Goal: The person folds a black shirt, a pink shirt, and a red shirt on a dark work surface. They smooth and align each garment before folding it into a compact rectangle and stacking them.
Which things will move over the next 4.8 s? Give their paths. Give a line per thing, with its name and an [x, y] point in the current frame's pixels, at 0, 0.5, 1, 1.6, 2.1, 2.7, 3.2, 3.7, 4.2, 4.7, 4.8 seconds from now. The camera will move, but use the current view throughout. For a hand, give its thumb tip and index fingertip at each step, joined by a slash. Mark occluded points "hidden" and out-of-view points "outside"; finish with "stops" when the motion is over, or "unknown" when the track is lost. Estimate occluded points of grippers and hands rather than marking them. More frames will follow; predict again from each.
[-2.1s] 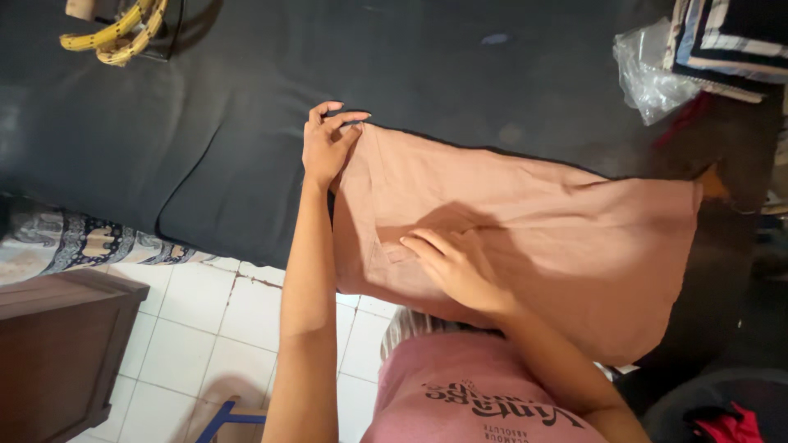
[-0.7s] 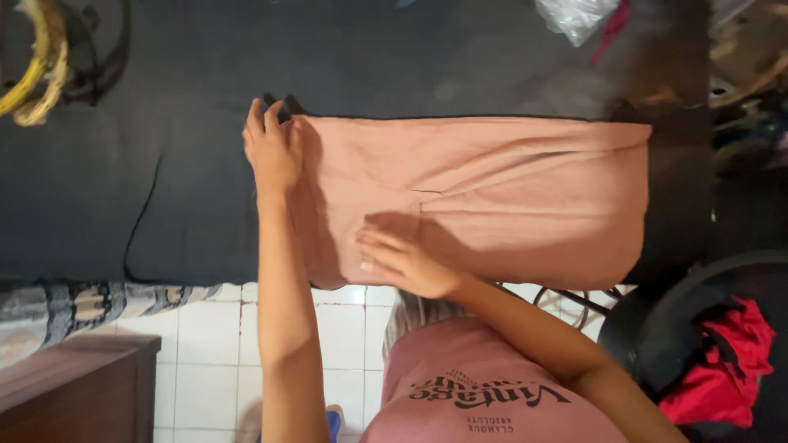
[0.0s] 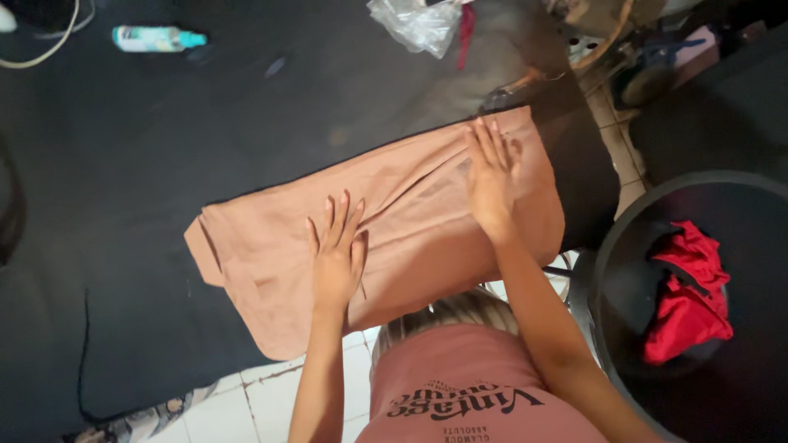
left hand: [363, 236]/[360, 202] [369, 235]/[379, 210] [363, 239]/[380, 223] [360, 241]/[358, 211] [316, 221]/[284, 197] [297, 219]/[230, 200] [289, 215]/[236, 210] [286, 213]/[232, 202] [284, 211]/[235, 199] [284, 217]/[257, 197] [279, 220]/[258, 197]
right hand: [474, 159]/[468, 126] [496, 154]/[495, 139] [530, 195]/[526, 187] [464, 165]/[480, 133] [452, 172]/[464, 134] [450, 174]/[456, 139] [452, 176]/[460, 142] [452, 177]/[460, 142] [453, 174]/[471, 140] [459, 171]/[469, 137] [461, 168]/[470, 135]

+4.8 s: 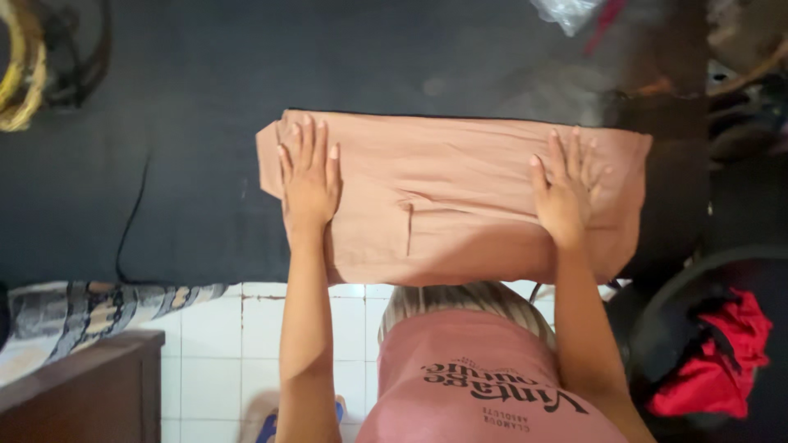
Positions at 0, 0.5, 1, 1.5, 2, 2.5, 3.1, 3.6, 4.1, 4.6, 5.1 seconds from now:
pink button-up shirt: [458, 199] [450, 201] [455, 187] [458, 180] [455, 178] [458, 182] [435, 157] [449, 154] [437, 158] [437, 148] [440, 148]
left hand: [335, 151]/[321, 121] [309, 213]/[318, 189] [305, 175]/[305, 171] [311, 164]/[307, 162] [314, 154]/[311, 149] [316, 154]/[313, 147] [296, 221]/[280, 207] [343, 253]/[337, 249] [287, 246]/[290, 251] [273, 121]/[284, 121] [308, 108]/[291, 95]
right hand: [532, 159]/[553, 128] [414, 227]/[391, 203] [409, 179]/[406, 173] [409, 151]/[409, 148] [394, 178]/[394, 156] [399, 177]/[399, 154] [392, 234]/[391, 196] [400, 231]/[393, 189] [505, 223]/[487, 189] [586, 162]/[590, 146] [575, 141]/[597, 123]

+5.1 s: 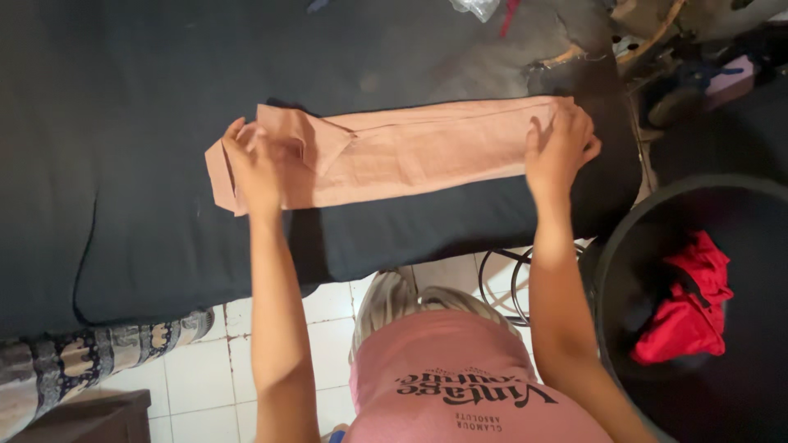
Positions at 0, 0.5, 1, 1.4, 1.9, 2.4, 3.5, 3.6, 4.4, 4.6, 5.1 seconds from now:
left hand: [258, 129]/[239, 118] [388, 186]/[359, 150] [386, 185]/[360, 150] [450, 183]/[455, 158] [475, 183]/[470, 145] [326, 212]/[302, 187] [266, 199]/[238, 181] [271, 198]/[237, 180] [268, 199]/[236, 177] [270, 201]/[252, 172] [272, 198]/[250, 172]
right hand: [528, 129]/[546, 109] [457, 164]/[471, 130] [523, 123]/[522, 117] [498, 151]/[499, 143] [501, 156]/[515, 125] [465, 145]/[488, 111] [272, 160]/[260, 133] [275, 145]/[269, 132] [305, 198]/[288, 161] [324, 178]/[305, 152] [339, 181]/[329, 153]

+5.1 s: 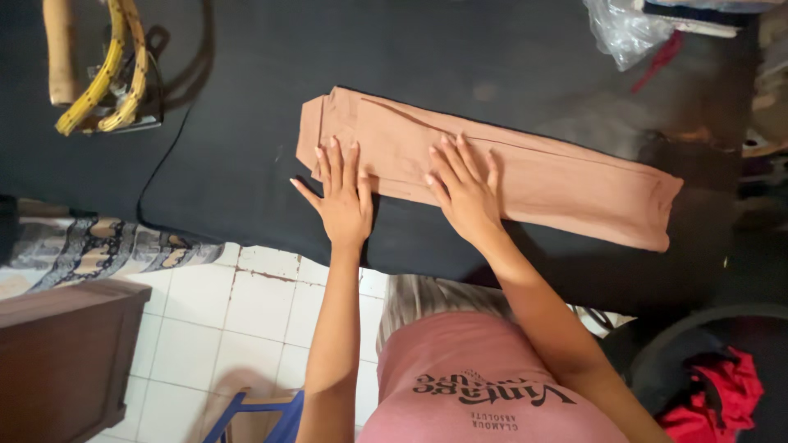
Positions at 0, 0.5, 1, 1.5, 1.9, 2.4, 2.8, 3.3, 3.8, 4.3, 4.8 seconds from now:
pink button-up shirt: [488, 170] [488, 170] [488, 170] [488, 170] [476, 179] [483, 171] [439, 155] [371, 153] [375, 153] [377, 157] [382, 160]
left hand: [363, 174]/[353, 143] [424, 169]/[399, 134] [552, 188]/[545, 146] [549, 180]/[536, 143] [550, 170]/[539, 137] [516, 144]/[511, 113] [363, 137]/[383, 118] [305, 145]/[294, 144] [340, 139]/[328, 108] [328, 139]/[323, 119] [332, 175]/[324, 154]
right hand: [434, 180]/[434, 150] [491, 190]/[509, 158] [611, 189]/[653, 177] [621, 192]/[674, 190] [641, 193]/[653, 205] [652, 150]/[652, 135] [491, 109]/[500, 76] [396, 156]/[406, 117] [408, 178]/[428, 134] [451, 168]/[477, 141] [457, 166]/[459, 154]

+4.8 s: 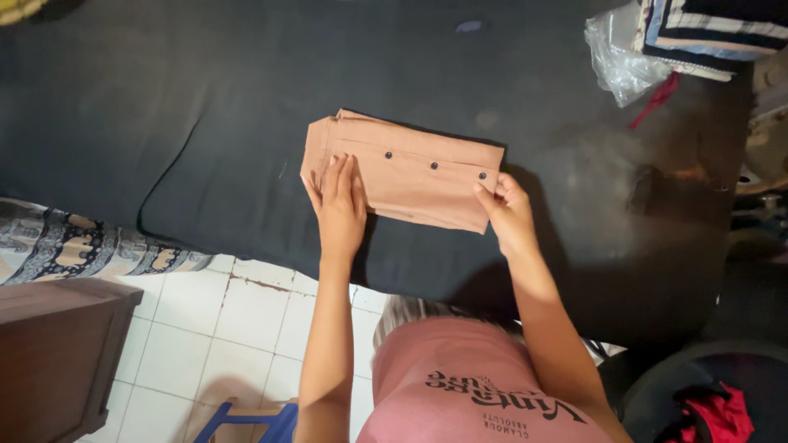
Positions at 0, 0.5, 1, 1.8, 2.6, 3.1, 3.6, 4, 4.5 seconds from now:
pink button-up shirt: [406, 172] [467, 101] [460, 141] [456, 132] [456, 132] [460, 136] [509, 158] [642, 135] outside
left hand: [358, 181]/[352, 160] [385, 109]/[409, 110] [394, 38]/[403, 42] [415, 97]/[405, 61] [432, 161]/[418, 130] [434, 159]/[419, 150] [482, 154]/[469, 104] [641, 106]/[632, 46] outside
right hand: [477, 186]/[480, 175] [534, 63]/[530, 41] [470, 237]/[442, 210] [503, 94]/[514, 73] [467, 168]/[495, 133] [481, 158]/[487, 149] [561, 134]/[552, 111] [750, 106]/[732, 74] outside

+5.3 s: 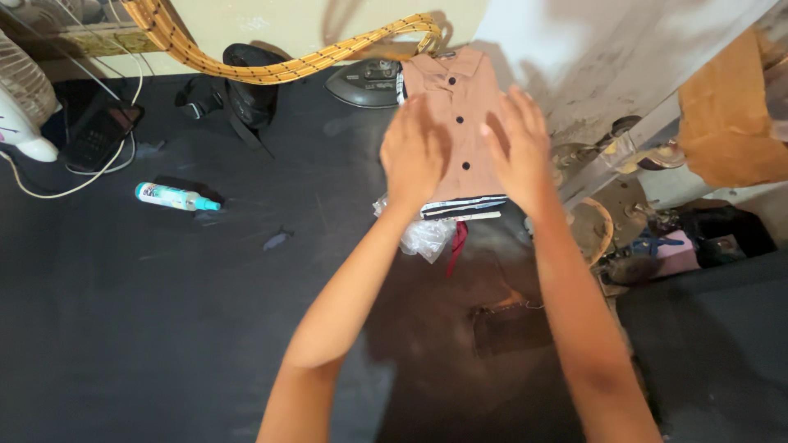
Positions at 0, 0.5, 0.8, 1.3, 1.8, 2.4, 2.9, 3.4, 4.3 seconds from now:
left hand: [434, 138]/[415, 107] [444, 155]/[428, 125] [407, 259]/[399, 229] [374, 342]/[357, 304] [372, 362]/[359, 321] outside/[419, 401] outside/[407, 423] outside/[403, 420] outside
right hand: [488, 134]/[504, 102] [470, 155]/[480, 129] [416, 263]/[436, 230] [377, 348]/[388, 311] [374, 376]/[388, 335] outside/[439, 412] [506, 403]/[507, 399] outside outside

